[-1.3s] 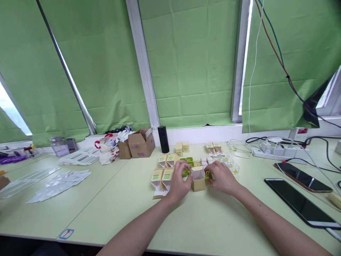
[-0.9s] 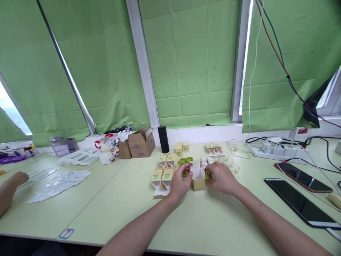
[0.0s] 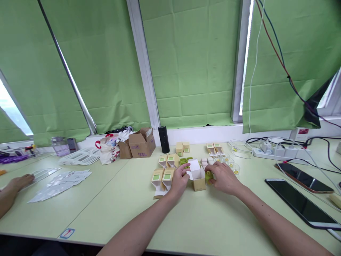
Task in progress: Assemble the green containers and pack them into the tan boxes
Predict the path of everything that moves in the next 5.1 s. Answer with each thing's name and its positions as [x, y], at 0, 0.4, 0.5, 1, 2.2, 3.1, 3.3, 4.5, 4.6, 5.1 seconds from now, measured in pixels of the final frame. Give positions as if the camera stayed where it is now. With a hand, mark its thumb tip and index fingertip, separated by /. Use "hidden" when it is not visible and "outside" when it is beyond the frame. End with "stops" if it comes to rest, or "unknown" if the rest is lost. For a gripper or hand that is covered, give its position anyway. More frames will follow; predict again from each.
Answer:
green container with clear lid: [209, 175] [210, 156] [208, 158] [202, 163] [199, 173] [197, 176] [197, 177] stops
left hand: [190, 178]/[191, 165] [190, 178]/[191, 165] [190, 179]/[192, 165] [190, 178]/[192, 165] [190, 178]/[192, 164] [190, 178]/[192, 165] [191, 178]/[192, 165] [190, 175]/[193, 165] [189, 173]/[192, 165] [195, 172]/[192, 165]
right hand: [213, 180]/[207, 173] [212, 160]/[211, 151] [210, 162]/[208, 153] [206, 167]/[202, 159] [203, 177]/[200, 172] [200, 172]/[199, 175] [200, 173]/[199, 177] [208, 171]/[204, 166] stops

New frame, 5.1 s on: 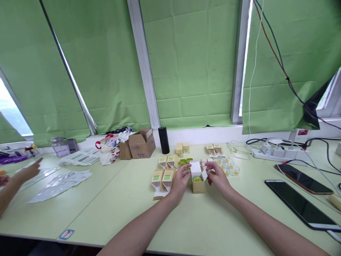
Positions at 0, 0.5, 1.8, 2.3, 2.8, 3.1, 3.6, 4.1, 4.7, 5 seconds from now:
left hand: [194, 173]/[192, 166] [198, 174]/[192, 167] [198, 175]/[192, 167] [198, 175]/[191, 166] [199, 175]/[194, 171] stops
right hand: [206, 172]/[205, 166] [209, 176]/[206, 166] [200, 173]/[202, 168] [199, 175]/[201, 168] [199, 175]/[201, 168] [199, 175]/[201, 168] [200, 176]/[200, 174] [202, 179]/[202, 179] [204, 182]/[203, 182] [204, 183]/[202, 182]

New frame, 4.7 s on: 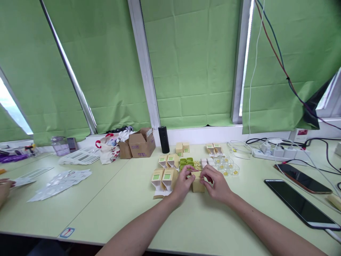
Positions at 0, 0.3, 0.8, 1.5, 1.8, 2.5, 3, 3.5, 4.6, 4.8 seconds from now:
tan cardboard box: [198, 183] [198, 182] [198, 182] [197, 181] [199, 181] [199, 179] [203, 178] [200, 163] [187, 151] [187, 151]
left hand: [197, 176]/[194, 171] [196, 177]/[194, 171] [196, 179]/[194, 171] [193, 172]/[191, 168] [191, 174]/[190, 168] [190, 172]/[191, 169] [203, 180]/[205, 166] [197, 169]/[201, 160] [190, 155]/[192, 149] [193, 158]/[192, 151]
right hand: [204, 181]/[202, 181] [204, 182]/[202, 181] [204, 181]/[203, 184] [206, 178]/[203, 174] [208, 181]/[201, 173] [212, 180]/[208, 176] stops

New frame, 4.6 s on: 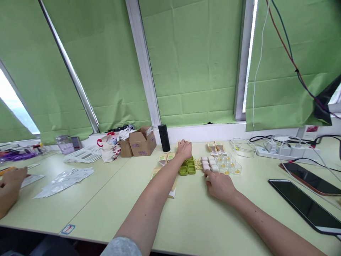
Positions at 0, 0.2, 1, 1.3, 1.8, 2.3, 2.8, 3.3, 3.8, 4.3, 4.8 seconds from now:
left hand: [189, 154]/[191, 147] [192, 157]/[192, 149] [193, 158]/[192, 150] [195, 158]/[193, 150] [187, 175]/[189, 177] [184, 180]/[190, 180] [184, 180]/[190, 182] [190, 176]/[193, 179] [189, 174]/[195, 166] [194, 172]/[195, 163] [192, 168]/[193, 166]
right hand: [210, 182]/[207, 177] [210, 182]/[207, 177] [210, 182]/[207, 178] [210, 182]/[207, 178] [206, 182]/[206, 179] [202, 182]/[198, 175] [204, 180]/[200, 175] [201, 179]/[198, 167] [202, 174]/[199, 164] [201, 173]/[200, 163] [200, 174]/[197, 160]

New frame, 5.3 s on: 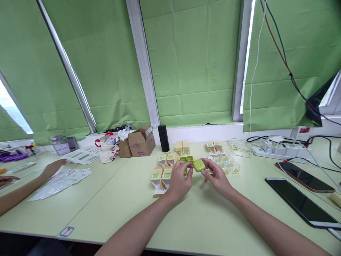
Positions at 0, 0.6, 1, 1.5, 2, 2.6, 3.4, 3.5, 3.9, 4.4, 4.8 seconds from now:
green square container: [199, 165] [196, 169] [189, 164] [191, 165] [190, 164] [190, 164] [193, 167] [193, 167] [193, 168] [196, 170] [197, 171]
small yellow plastic stem: hidden hidden hidden hidden [199, 167] [202, 165] [206, 164] [205, 164] [202, 165] [199, 168] [198, 171]
left hand: [191, 169]/[194, 165] [192, 173]/[199, 164] [190, 171]/[188, 159] [191, 172]/[189, 161] [191, 171]/[189, 160] [191, 170]/[188, 160] [194, 174]/[192, 162] [194, 174]/[192, 162] [194, 174]/[192, 162] [197, 176]/[196, 165] [198, 178]/[199, 167]
right hand: [201, 170]/[199, 161] [201, 171]/[198, 164] [205, 176]/[197, 171] [201, 177]/[198, 173] [202, 174]/[196, 171] [206, 166]/[204, 165] [208, 160]/[208, 167] [208, 161]/[207, 165] [204, 167]/[204, 165] [203, 171]/[198, 169] [203, 171]/[199, 171]

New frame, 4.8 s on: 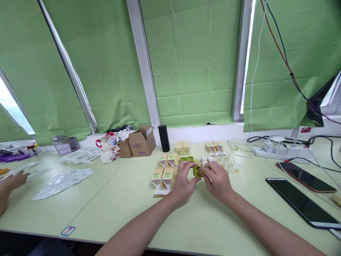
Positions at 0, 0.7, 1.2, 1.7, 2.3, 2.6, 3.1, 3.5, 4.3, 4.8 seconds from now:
left hand: [199, 178]/[199, 167] [199, 179]/[200, 167] [198, 179]/[200, 167] [196, 175]/[197, 163] [200, 176]/[196, 162] [193, 169]/[194, 166] [195, 169]/[195, 172] [195, 169]/[195, 172] [194, 169]/[193, 172] [190, 166]/[191, 169]
right hand: [203, 171]/[199, 171] [203, 171]/[199, 173] [202, 171]/[199, 175] [204, 174]/[197, 164] [204, 175]/[197, 163] [203, 172]/[200, 162] [203, 174]/[198, 164] [203, 174]/[198, 165] [203, 174]/[198, 164] [204, 173]/[200, 163]

